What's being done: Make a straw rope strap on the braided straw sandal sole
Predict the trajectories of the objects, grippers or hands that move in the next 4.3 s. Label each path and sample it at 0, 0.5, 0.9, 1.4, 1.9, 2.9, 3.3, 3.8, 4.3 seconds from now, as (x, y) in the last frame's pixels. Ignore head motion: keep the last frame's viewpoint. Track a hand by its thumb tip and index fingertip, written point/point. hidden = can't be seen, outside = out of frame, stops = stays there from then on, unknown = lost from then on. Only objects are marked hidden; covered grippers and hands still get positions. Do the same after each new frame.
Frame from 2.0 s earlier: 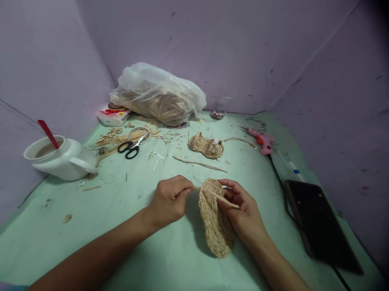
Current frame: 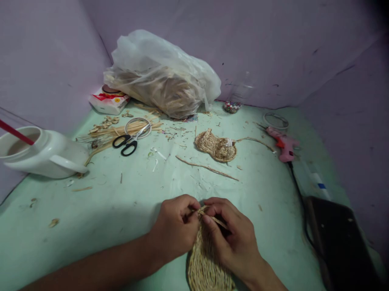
braided straw sandal sole: (207, 257) (207, 264) (205, 227) (205, 227) (205, 227) (210, 220) (215, 227) (207, 230) (203, 226)
straw rope strap: (210, 215) (209, 225) (208, 204) (204, 203) (206, 197) (215, 191) (218, 201) (205, 202) (203, 199)
left hand: (197, 215)/(200, 215) (193, 226)/(201, 224) (193, 199)/(191, 198) (194, 197)/(192, 195) (189, 192)/(193, 193) (194, 196)/(201, 189) (195, 194)/(200, 189) (193, 205)/(197, 207) (193, 202)/(198, 198)
right hand: (208, 219)/(206, 220) (205, 228)/(203, 220) (240, 215)/(242, 198) (222, 211)/(215, 206) (221, 205)/(216, 202) (222, 199)/(222, 190) (226, 202)/(223, 191) (206, 207)/(204, 198) (207, 204)/(203, 205)

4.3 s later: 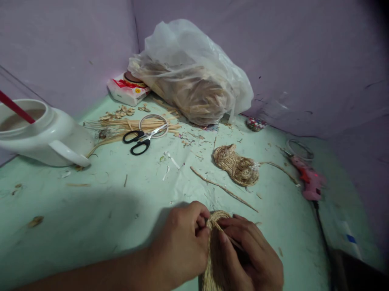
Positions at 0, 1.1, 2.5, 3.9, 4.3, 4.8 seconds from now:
straw rope strap: (219, 229) (225, 230) (229, 235) stops
finished straw sandal with beads: (235, 166) (235, 166) (235, 163) (249, 157) stops
left hand: (206, 228)/(211, 224) (206, 217)/(207, 217) (210, 215)/(206, 216) stops
right hand: (224, 236)/(220, 237) (270, 245)/(260, 218) (254, 189)/(252, 179) (271, 171)/(263, 178) stops

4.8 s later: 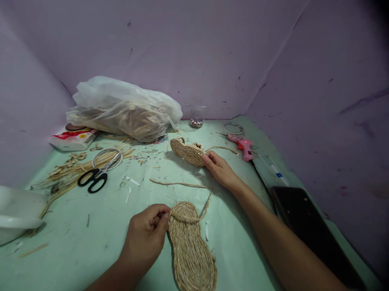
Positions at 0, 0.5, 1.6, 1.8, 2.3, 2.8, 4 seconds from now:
straw rope strap: (191, 221) (192, 222) (190, 222) (189, 220) (185, 219) (184, 217) (189, 225)
right hand: (203, 157)/(205, 163) (202, 156)/(204, 164) (214, 208)/(204, 205) (211, 209)/(204, 210) (198, 219)/(197, 221) (196, 216)/(196, 216) (208, 158)/(212, 151)

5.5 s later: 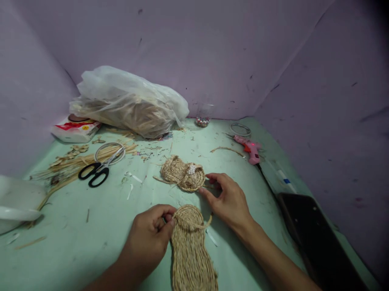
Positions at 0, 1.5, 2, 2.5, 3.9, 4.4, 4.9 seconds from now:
straw rope strap: (194, 228) (177, 221) (176, 223) (178, 217) (189, 201) (187, 205) (188, 229)
left hand: (176, 219)/(178, 216) (163, 224)/(173, 226) (169, 227)/(173, 231) (170, 225)/(172, 230) (173, 222)/(173, 227) (170, 223)/(174, 223) (168, 229)/(173, 230)
right hand: (204, 187)/(206, 178) (184, 221)/(181, 221) (180, 218)/(182, 221) (186, 215)/(182, 213) (207, 228)/(203, 230) (210, 231)/(203, 231) (209, 232)/(202, 232)

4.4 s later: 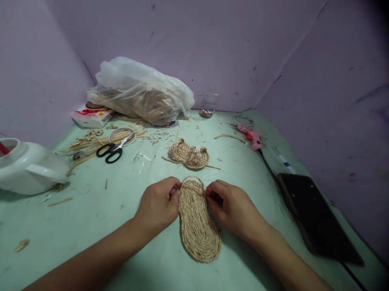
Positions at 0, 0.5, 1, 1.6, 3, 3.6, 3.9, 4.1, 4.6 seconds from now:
braided straw sandal sole: (198, 221) (198, 221) (198, 221) (198, 221) (198, 221) (192, 230) (193, 230) (194, 230) (196, 229)
straw rope strap: (193, 178) (193, 197) (193, 195) (193, 196) (190, 192) (186, 185) (186, 185) (187, 186) (190, 187)
left hand: (177, 191)/(181, 192) (176, 195)/(181, 197) (176, 195)/(181, 198) (175, 195)/(181, 198) (169, 197)/(175, 200) (170, 198)/(176, 199) (169, 199)/(174, 202) (168, 198)/(174, 202) (179, 194)/(184, 201)
right hand: (213, 199)/(207, 200) (212, 200)/(206, 201) (212, 198)/(206, 200) (211, 198)/(204, 197) (208, 196)/(204, 191) (179, 209)/(184, 172) (183, 209)/(184, 173) (183, 210)/(185, 170) (184, 209)/(188, 169)

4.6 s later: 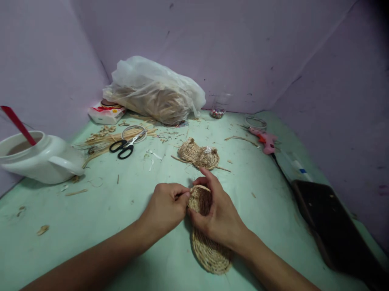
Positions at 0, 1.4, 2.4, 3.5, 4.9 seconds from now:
straw rope strap: (200, 187) (206, 195) (202, 199) stops
left hand: (189, 193)/(194, 201) (184, 195)/(190, 194) (186, 195)/(190, 196) (193, 197)/(193, 185) (192, 197)/(192, 194)
right hand: (194, 209)/(199, 169) (226, 199)/(219, 195) (217, 200)/(212, 201) (217, 202)/(213, 192) (216, 205)/(215, 204)

